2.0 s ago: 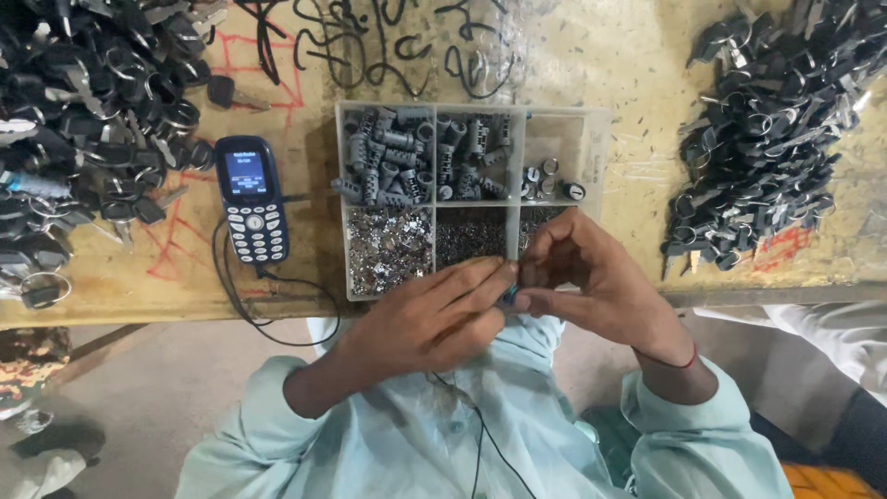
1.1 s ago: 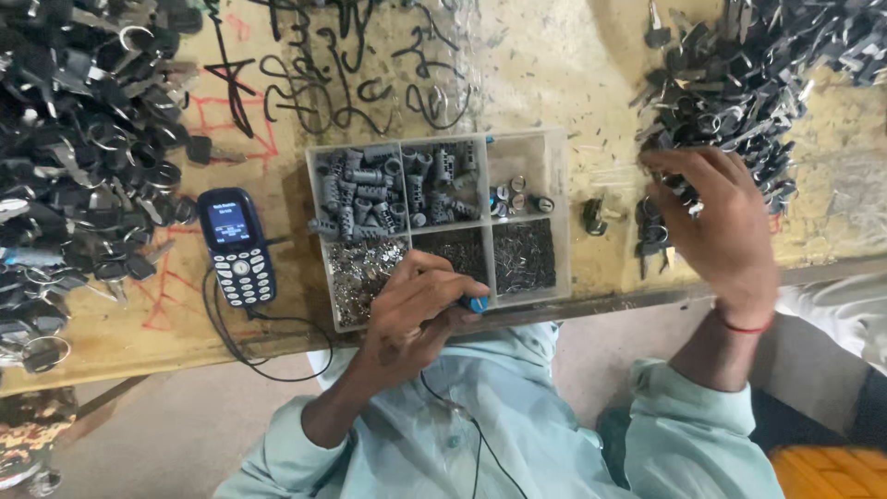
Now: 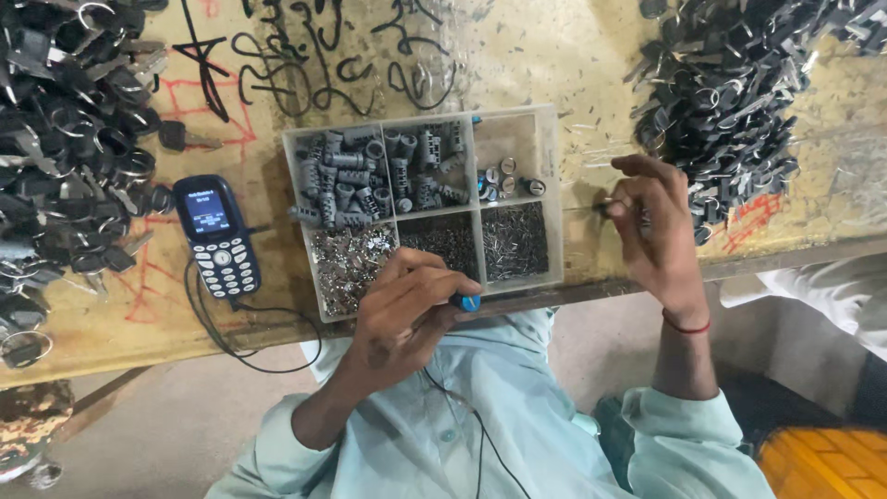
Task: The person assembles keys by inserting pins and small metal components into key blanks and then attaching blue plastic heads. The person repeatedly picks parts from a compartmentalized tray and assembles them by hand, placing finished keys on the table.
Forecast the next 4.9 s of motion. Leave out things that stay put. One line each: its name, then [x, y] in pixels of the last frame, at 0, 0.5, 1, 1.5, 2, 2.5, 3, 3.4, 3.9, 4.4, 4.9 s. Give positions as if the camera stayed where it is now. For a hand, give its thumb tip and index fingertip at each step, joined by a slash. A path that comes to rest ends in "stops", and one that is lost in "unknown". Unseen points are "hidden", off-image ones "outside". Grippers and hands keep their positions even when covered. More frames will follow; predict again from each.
grey lock cylinder with blue cap: [467, 301] [479, 295] [577, 165] [586, 164] stops
pair of black-headed keys on a ring: [610, 209] [501, 292] [595, 193] stops
left hand: [464, 311]/[472, 284] [452, 319]/[469, 286] [389, 286]/[381, 268] [376, 291]/[370, 285] [427, 289]/[432, 273] [443, 292]/[450, 273] [451, 289]/[452, 271] [457, 304]/[466, 299] [455, 285]/[462, 277] [460, 293]/[464, 282] [456, 292]/[461, 284]
right hand: [614, 208]/[615, 198] [519, 300]/[494, 268] [577, 202]/[583, 162] [463, 268]/[457, 251] [476, 265]/[469, 263] [480, 271]/[472, 258] [484, 271]/[483, 265] [476, 298]/[480, 251] [525, 245]/[533, 231] [524, 245]/[532, 236] [546, 240]/[544, 225]

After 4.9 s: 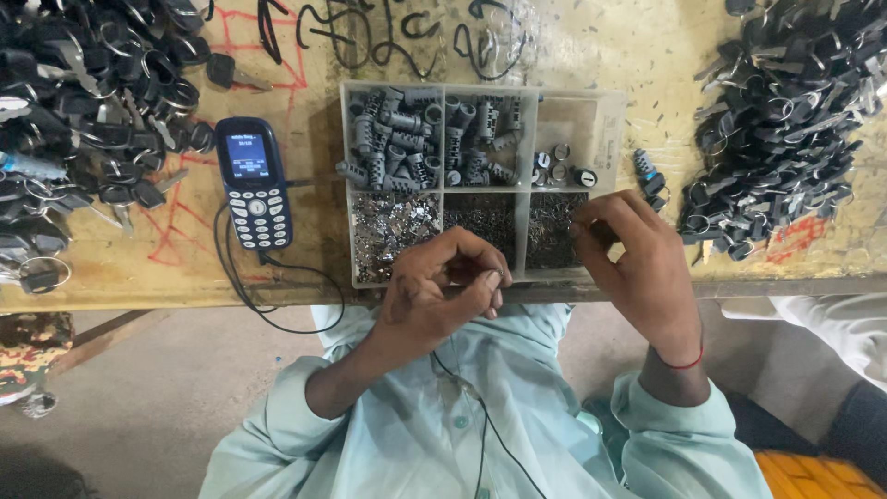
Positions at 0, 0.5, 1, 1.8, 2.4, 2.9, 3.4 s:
left hand: [491, 278]/[495, 270] [496, 282]/[501, 271] [498, 265]/[498, 257] [483, 266]/[476, 249] [479, 267]/[481, 253] [480, 260]/[489, 254] [490, 269]/[493, 259]
right hand: [585, 236]/[587, 221] [516, 274]/[526, 259] [539, 254]/[525, 254] [509, 254]/[494, 250] [508, 263]/[494, 257] [509, 258]/[522, 250] [514, 267]/[522, 255]

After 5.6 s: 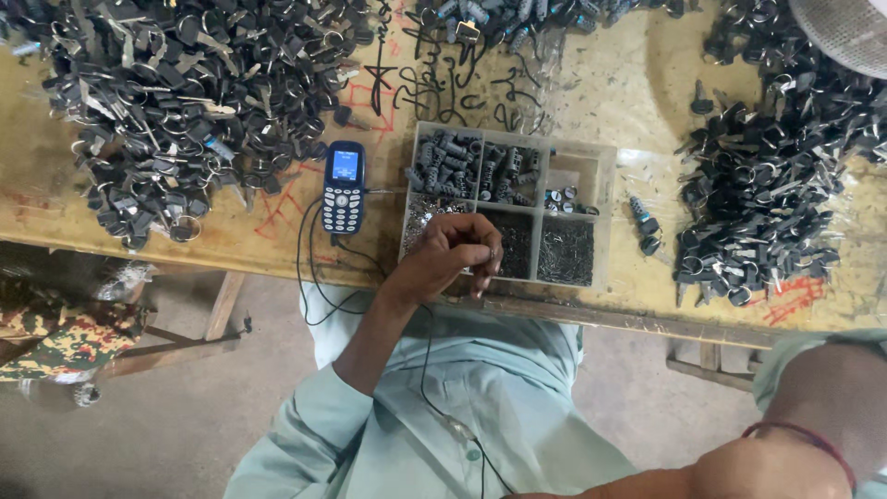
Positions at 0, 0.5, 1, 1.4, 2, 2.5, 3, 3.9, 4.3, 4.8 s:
grey lock cylinder: hidden hidden hidden hidden [534, 168] [535, 288] [545, 269] [536, 297] [537, 291] [538, 283]
left hand: [487, 253]/[488, 254] [480, 261]/[481, 264] [492, 273]/[494, 275] [501, 280]/[505, 281] [500, 279]/[503, 279] [516, 281]/[515, 277] [541, 273]/[531, 275] [526, 307]/[523, 279] [515, 282]/[522, 265] [512, 272]/[523, 255]

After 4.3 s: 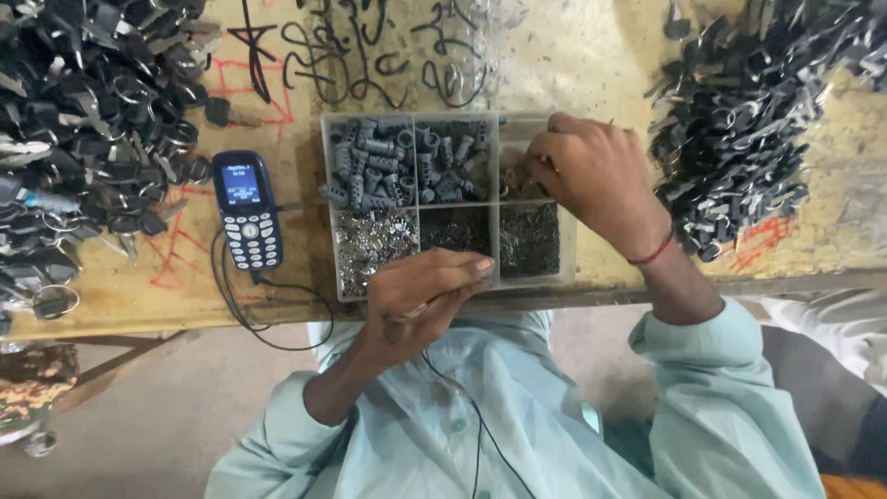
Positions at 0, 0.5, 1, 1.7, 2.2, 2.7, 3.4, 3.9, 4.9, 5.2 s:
grey lock cylinder with blue cap: [606, 175] [606, 175] [606, 175] [606, 175] [604, 214] [466, 224] hidden hidden hidden hidden
pair of black-headed keys on a ring: [618, 203] [618, 203] [618, 203] [618, 203] [623, 238] [497, 273] hidden hidden hidden hidden
grey lock cylinder: [500, 292] [501, 282] [501, 272] [497, 307] [498, 281] hidden hidden hidden hidden hidden
blue lock cap: hidden hidden [526, 272] [506, 310] [510, 283] hidden hidden hidden hidden hidden
left hand: [474, 281]/[480, 267] [470, 267]/[479, 252] [487, 299]/[491, 285] [498, 320]/[511, 287] [491, 293]/[507, 263] [488, 299]/[490, 284] [393, 285]/[395, 266] [394, 277]/[396, 261] [469, 276]/[473, 262] [467, 283]/[476, 269]
right hand: [533, 167]/[542, 163] [532, 184]/[541, 172] [540, 272]/[529, 258] [525, 299]/[522, 256] [606, 241]/[625, 222] [488, 324]/[493, 253] [474, 262]/[478, 246] [472, 261]/[478, 246] [489, 267]/[486, 271] [493, 277]/[487, 282]

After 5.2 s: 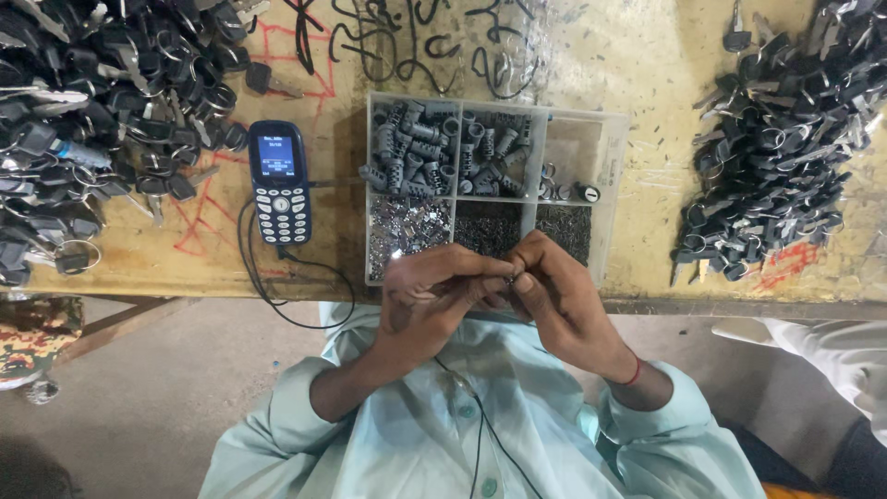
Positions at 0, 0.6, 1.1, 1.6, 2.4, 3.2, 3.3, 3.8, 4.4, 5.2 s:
grey lock cylinder: hidden hidden hidden hidden [511, 163] [514, 280] [511, 281] [506, 276] hidden hidden
blue lock cap: hidden hidden hidden hidden hidden hidden hidden hidden [579, 151] [519, 295]
left hand: [494, 281]/[506, 267] [489, 285]/[492, 276] [488, 288]/[492, 276] [500, 288]/[507, 278] [487, 292]/[492, 289] [499, 289]/[488, 289] [500, 291]/[489, 292] [500, 287]/[494, 275] [505, 296]/[514, 282] [495, 316]/[506, 300]
right hand: [520, 276]/[512, 280] [529, 271]/[532, 257] [569, 257]/[574, 242] [523, 291]/[529, 278] [511, 197]/[508, 174] [528, 277]/[520, 261] [530, 277]/[520, 265] [534, 287]/[518, 272] [577, 167]/[578, 159] [525, 293]/[520, 247]

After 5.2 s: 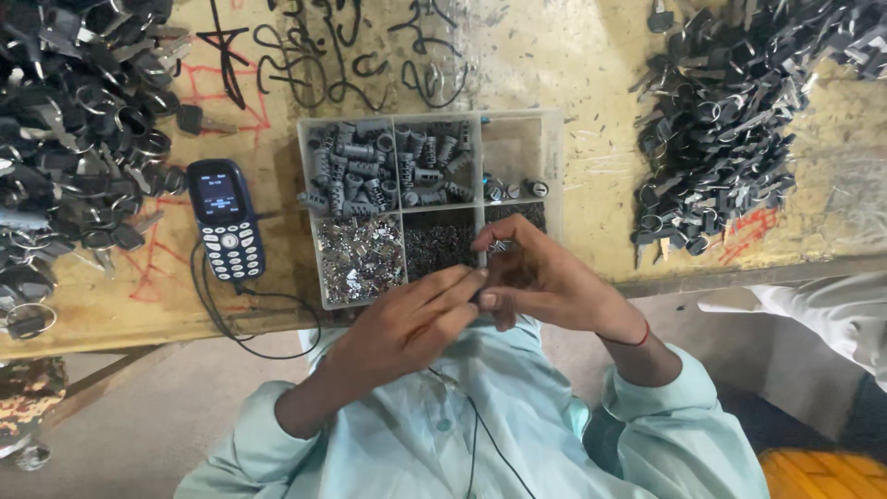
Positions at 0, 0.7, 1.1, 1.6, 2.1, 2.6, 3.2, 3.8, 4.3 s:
grey lock cylinder: hidden [440, 264] [464, 276] [509, 240] [552, 205] [593, 172] stops
blue lock cap: [481, 298] [452, 267] [474, 273] [467, 286] [530, 231] [586, 183] stops
pair of black-headed keys on a ring: [660, 19] [549, 192] [494, 277] [489, 285] [483, 311] [591, 218] [586, 212] stops
left hand: [462, 321]/[469, 305] [452, 274]/[452, 250] [453, 284]/[462, 259] [448, 297]/[460, 267] [462, 314]/[469, 295] [376, 276]/[373, 260] [368, 291]/[364, 280] [415, 284]/[418, 264] [435, 267]/[435, 253]

